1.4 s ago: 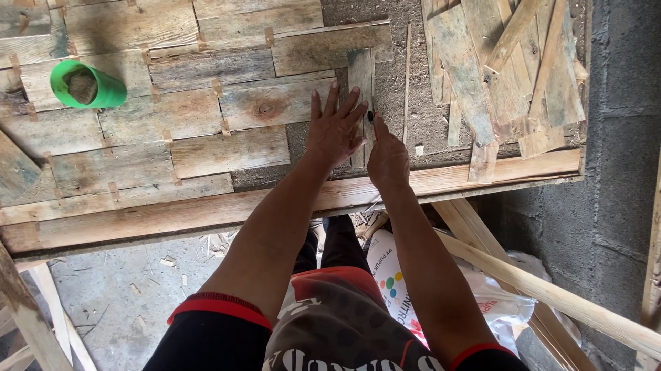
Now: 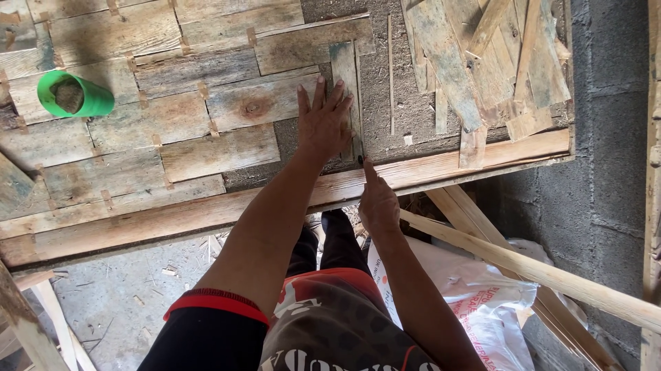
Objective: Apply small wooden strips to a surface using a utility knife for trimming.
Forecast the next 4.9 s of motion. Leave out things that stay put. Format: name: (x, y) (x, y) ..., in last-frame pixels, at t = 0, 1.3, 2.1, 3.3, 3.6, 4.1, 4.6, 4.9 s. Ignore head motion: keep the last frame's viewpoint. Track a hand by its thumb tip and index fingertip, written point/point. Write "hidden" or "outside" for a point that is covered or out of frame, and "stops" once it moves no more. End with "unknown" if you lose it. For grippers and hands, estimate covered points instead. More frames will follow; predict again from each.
red utility knife: (362, 161) (430, 81) (447, 99) stops
thin wood sliver: (390, 74) (390, 74) (383, 59) (446, 74) (414, 88) (385, 104) (366, 186) (352, 186)
left hand: (354, 135)/(350, 97) (347, 130)/(345, 103) (308, 208)/(296, 187) (286, 230)/(269, 209) (286, 225)/(267, 203) (282, 227)/(263, 202) (280, 230)/(262, 204) (278, 232)/(260, 205)
right hand: (366, 195)/(373, 159) (423, 111)/(421, 79) (388, 98)/(411, 86) (443, 98)/(445, 93) (404, 125)/(426, 118) (411, 127)/(415, 122) (382, 170)/(382, 162) (390, 169)/(383, 160)

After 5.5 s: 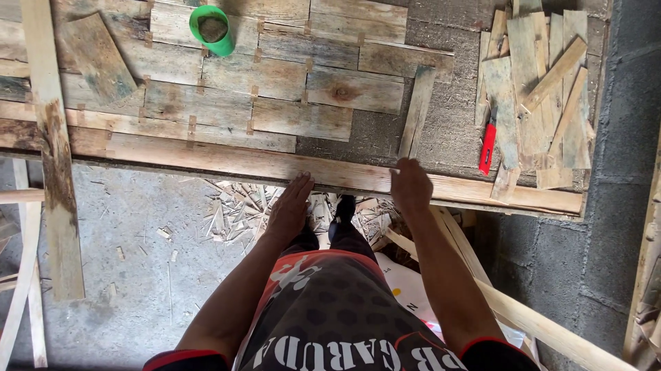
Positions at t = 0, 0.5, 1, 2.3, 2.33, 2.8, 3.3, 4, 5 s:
narrow grey wooden slat: (416, 111) (415, 107) (376, 131) (343, 153) (343, 153) (344, 152) (348, 151) stops
left hand: (305, 203)/(312, 179) (311, 206)/(309, 178) (312, 185)/(295, 156) (315, 179)/(298, 153) (315, 179)/(298, 153) (315, 178)/(298, 152) (319, 166)/(309, 144) stops
right hand: (390, 172)/(400, 169) (398, 148)/(424, 145) (411, 155)/(413, 143) (381, 157)/(393, 148) (380, 157)/(391, 147) (375, 163)/(378, 147) (373, 164)/(375, 147) (376, 159)/(382, 143) (377, 164)/(382, 144)

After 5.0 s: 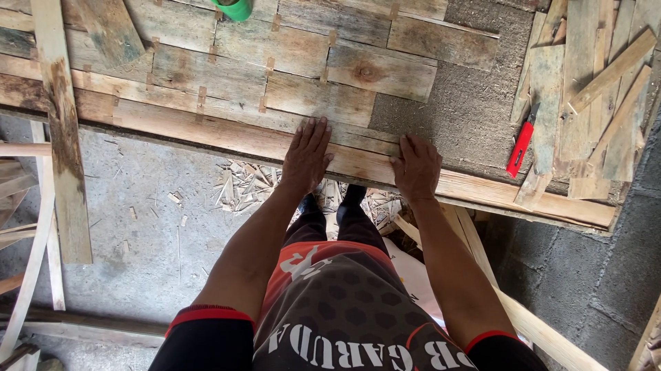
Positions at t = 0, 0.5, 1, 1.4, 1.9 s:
left hand: (334, 155)/(328, 126) (335, 156)/(329, 130) (339, 166)/(337, 142) (338, 169)/(335, 144) (332, 173)/(329, 148)
right hand: (394, 158)/(402, 137) (392, 155)/(399, 137) (391, 157)/(397, 138) (445, 146)/(456, 127) (500, 144)/(516, 136)

